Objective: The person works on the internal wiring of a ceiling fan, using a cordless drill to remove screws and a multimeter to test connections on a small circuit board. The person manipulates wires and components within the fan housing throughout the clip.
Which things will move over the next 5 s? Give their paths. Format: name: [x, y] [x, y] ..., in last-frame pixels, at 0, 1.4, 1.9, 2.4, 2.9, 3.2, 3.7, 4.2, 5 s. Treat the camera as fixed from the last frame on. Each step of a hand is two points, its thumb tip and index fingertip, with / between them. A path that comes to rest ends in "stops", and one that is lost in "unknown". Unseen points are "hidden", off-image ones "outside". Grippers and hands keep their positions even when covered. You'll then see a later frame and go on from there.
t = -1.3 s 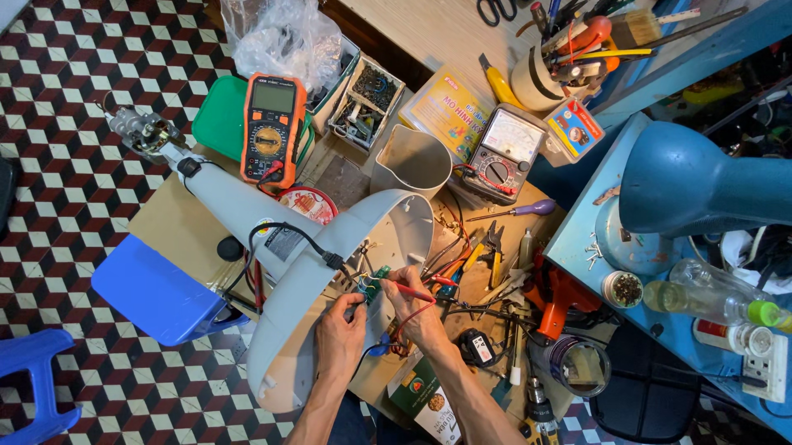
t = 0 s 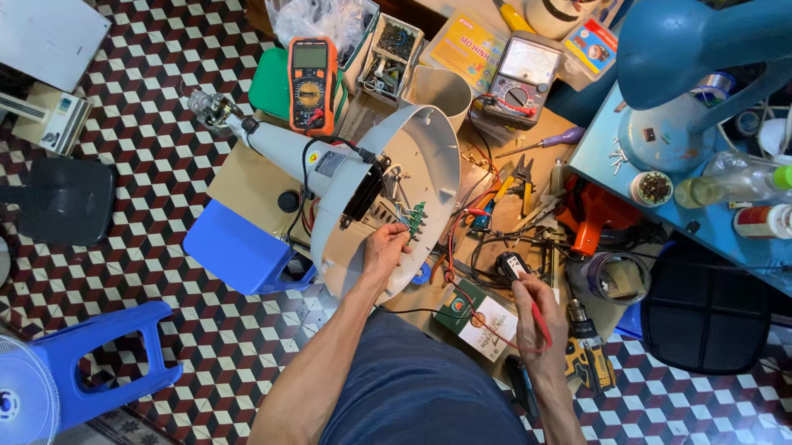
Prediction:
red multimeter probe: [541, 321] [585, 306] [496, 292] [406, 335] [420, 320] [437, 309] [432, 191] [424, 189] [419, 186]
black multimeter probe: hidden hidden [404, 328] [397, 352] [408, 341] [423, 319] [393, 212] [382, 205] [389, 205]
small green circuit board: [415, 220] [410, 222] [390, 229] stops
left hand: [407, 235]/[406, 230] [403, 232]/[402, 228] [393, 292]/[400, 286] [380, 331]/[391, 325] [393, 309]/[410, 310] [412, 293]/[427, 288] [386, 239]/[389, 228] [388, 214]/[387, 212] [388, 217]/[380, 204]
right hand: [518, 287]/[519, 283] [583, 318]/[577, 291] [484, 314]/[484, 285] [401, 353]/[401, 341] [410, 336]/[406, 328] [429, 321]/[420, 316] [417, 199]/[413, 206] [403, 188]/[396, 198] [403, 186]/[397, 192]

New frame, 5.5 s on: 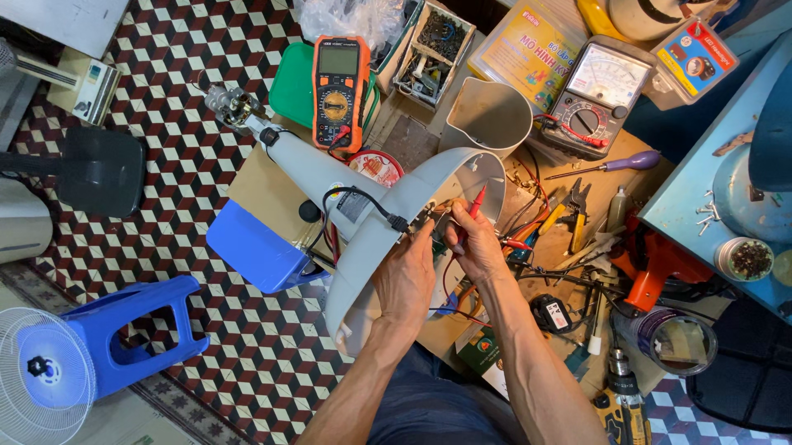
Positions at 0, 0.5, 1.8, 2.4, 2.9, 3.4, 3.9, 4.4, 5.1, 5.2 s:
red multimeter probe: [476, 205] [476, 204] [477, 206] [520, 284] [457, 383] [415, 377] [353, 403] [335, 407] stops
black multimeter probe: [441, 226] [441, 225] [442, 217] [425, 244] stops
black power cord with plug: [325, 210] [325, 210] [325, 210] [325, 210] [310, 241] [292, 270] [155, 392] outside outside [182, 441]
left hand: [430, 240]/[428, 222] [435, 236]/[428, 225] [431, 250]/[436, 216] [395, 370]/[392, 364] [321, 254]/[309, 235] [320, 304]/[322, 308] [230, 325]/[257, 299] [304, 414]/[326, 398] [406, 440]/[408, 408] [410, 429]/[418, 410]
right hand: [458, 203]/[451, 205] [459, 203]/[452, 207] [462, 199]/[456, 206] [502, 281]/[484, 278] [436, 387]/[434, 396] [403, 380]/[402, 372] [334, 414]/[343, 418] [311, 429]/[304, 396] [314, 424]/[330, 430] [313, 423]/[322, 426]

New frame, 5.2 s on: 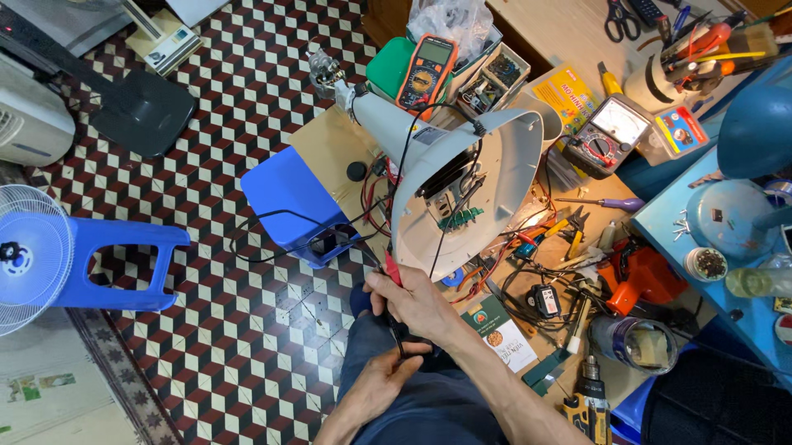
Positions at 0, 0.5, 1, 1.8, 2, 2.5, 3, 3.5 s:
red multimeter probe: [392, 269] [438, 323] [426, 346] [471, 273] [483, 310] stops
black power cord with plug: [297, 216] [353, 297] [369, 285] [371, 244] [378, 242] [371, 233] [368, 227] [369, 225]
left hand: [413, 366]/[419, 356] [293, 270]/[317, 264] [322, 307]/[317, 337] [448, 276]/[457, 266] [447, 280]/[457, 268] [444, 280]/[452, 267] [447, 278]/[452, 266] [452, 282]/[452, 269]
right hand: [369, 276]/[366, 295] [422, 333]/[411, 349] [445, 345]/[428, 330] [487, 283]/[471, 264] [481, 288]/[465, 268] [482, 285]/[464, 270] [478, 287]/[462, 272] [476, 283]/[461, 272]

